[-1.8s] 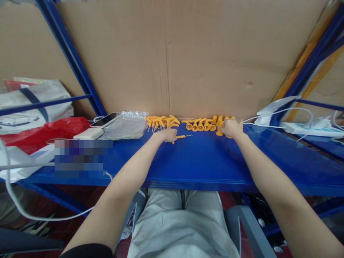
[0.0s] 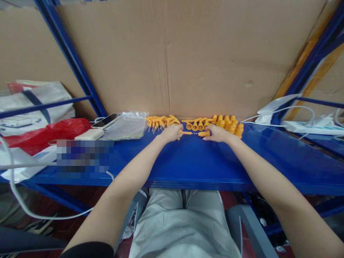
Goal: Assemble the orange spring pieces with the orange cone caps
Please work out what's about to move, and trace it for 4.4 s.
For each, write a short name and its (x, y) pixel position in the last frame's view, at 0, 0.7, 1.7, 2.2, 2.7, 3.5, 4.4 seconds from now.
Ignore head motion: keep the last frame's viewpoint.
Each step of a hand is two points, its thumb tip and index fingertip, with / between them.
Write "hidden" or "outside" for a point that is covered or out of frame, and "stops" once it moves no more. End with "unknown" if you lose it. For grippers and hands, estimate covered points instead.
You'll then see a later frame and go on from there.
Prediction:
orange cone cap: (204, 134) (198, 130) (200, 127) (199, 127) stops
left hand: (181, 133)/(182, 131) (183, 133)/(183, 129) (187, 129)/(184, 125) stops
right hand: (204, 138)/(203, 131) (200, 134)/(197, 128) (202, 122)/(203, 131) (202, 124)/(200, 127) (201, 119)/(202, 132) (198, 127)/(198, 127) (197, 122)/(198, 130)

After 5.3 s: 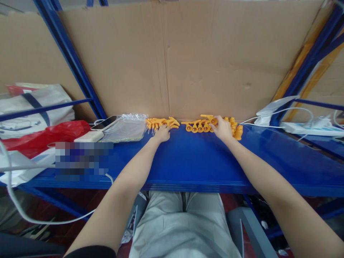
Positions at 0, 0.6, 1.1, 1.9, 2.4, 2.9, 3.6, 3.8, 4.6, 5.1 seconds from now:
orange T-handle corkscrew piece: hidden (165, 125) (176, 129) (179, 141) (181, 137) (182, 136) (183, 136) (183, 136) (184, 130) (184, 129)
orange cone cap: hidden hidden hidden (219, 128) (218, 133) (207, 129) (203, 128) (203, 128) (200, 129) (198, 129)
left hand: (168, 133)/(172, 129) (167, 126)/(170, 124) (175, 119)/(174, 121) (186, 138)/(180, 141) (186, 135)/(181, 137) (185, 134)/(184, 133) (184, 136)/(183, 137) (184, 136)/(184, 137) (186, 131)/(187, 130) (185, 130)/(186, 129)
right hand: (210, 124)/(211, 119) (208, 132)/(210, 118) (207, 131)/(210, 116) (221, 127)/(219, 123) (217, 129)/(219, 126) (203, 132)/(201, 128) (202, 130)/(198, 126) (203, 130)/(198, 126) (199, 133)/(194, 126) (200, 126)/(199, 130)

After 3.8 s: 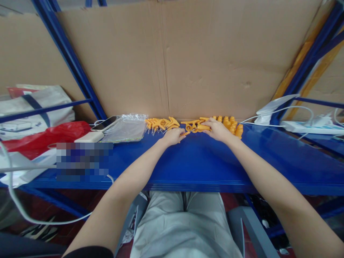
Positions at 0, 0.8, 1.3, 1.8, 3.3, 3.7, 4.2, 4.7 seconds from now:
orange T-handle corkscrew piece: (183, 135) (184, 130) stops
left hand: (184, 136)/(184, 136) (186, 131)/(187, 130) stops
right hand: (203, 129)/(198, 126) (199, 132)/(194, 125) (200, 125)/(199, 129) (198, 133)/(198, 125) (201, 119)/(202, 132) (198, 128)/(198, 124) (200, 118)/(202, 134) (196, 127)/(199, 129)

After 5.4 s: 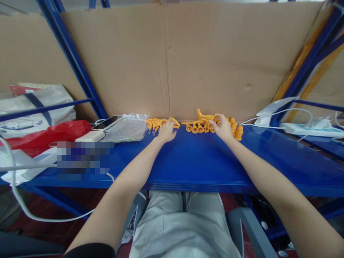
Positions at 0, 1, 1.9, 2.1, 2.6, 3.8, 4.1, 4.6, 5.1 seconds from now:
orange cone cap: (216, 120) (212, 123) hidden hidden (210, 124) stops
left hand: (175, 132)/(175, 123) (170, 132)/(171, 131) (167, 130)/(170, 131) (167, 131)/(169, 130) (168, 132)/(169, 127) (168, 125)/(169, 125) (168, 123)/(169, 124) (172, 130)/(170, 132) (173, 131)/(173, 129)
right hand: (208, 119)/(212, 116) (207, 130)/(202, 119) (204, 125)/(202, 122) (202, 123)/(203, 121) (221, 124)/(218, 122) (210, 134)/(208, 131) (206, 136)/(203, 134) stops

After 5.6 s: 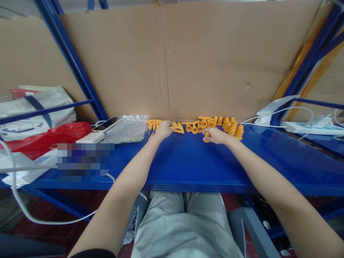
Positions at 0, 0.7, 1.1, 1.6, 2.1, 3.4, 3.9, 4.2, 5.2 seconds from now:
orange T-handle corkscrew piece: (170, 126) (168, 122) (173, 126) (175, 129) (181, 132) (185, 131) stops
orange cone cap: (206, 137) (207, 137) (206, 137) (201, 136) (202, 132) (199, 129) stops
left hand: (171, 129)/(173, 127) (170, 122)/(169, 118) (177, 126)/(176, 125) (177, 133)/(175, 132) (180, 133)/(182, 134) (186, 131)/(188, 130) stops
right hand: (205, 138)/(201, 135) (205, 138)/(201, 135) (204, 139)/(200, 134) (199, 140)/(200, 139) (200, 135)/(198, 132) (199, 132)/(194, 127) (199, 131)/(195, 123) (198, 123)/(201, 128) (202, 119)/(200, 135)

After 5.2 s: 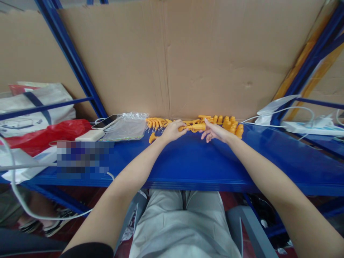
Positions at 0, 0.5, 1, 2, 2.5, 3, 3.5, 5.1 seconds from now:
orange T-handle corkscrew piece: (184, 128) (184, 128) (183, 128) (184, 128) (184, 128) (185, 124) (196, 112) (197, 119)
orange cone cap: (199, 127) (199, 127) (197, 128) (196, 128) (196, 128) (199, 122) (204, 117) (204, 124)
orange T-handle corkscrew piece: (153, 138) (153, 138) (153, 138) (153, 138) (153, 138) (153, 138) (153, 138) (161, 134)
left hand: (186, 129)/(186, 128) (186, 129)/(186, 128) (185, 129)/(184, 129) (188, 129)/(184, 129) (188, 129)/(184, 129) (187, 128)/(189, 121) (180, 127)/(183, 127) (166, 138)/(170, 135)
right hand: (202, 117)/(199, 133) (200, 119)/(200, 131) (198, 125)/(197, 128) (199, 122)/(200, 132) (197, 129)/(197, 128) (200, 122)/(202, 122) (203, 118)/(200, 113) (218, 119)/(217, 116)

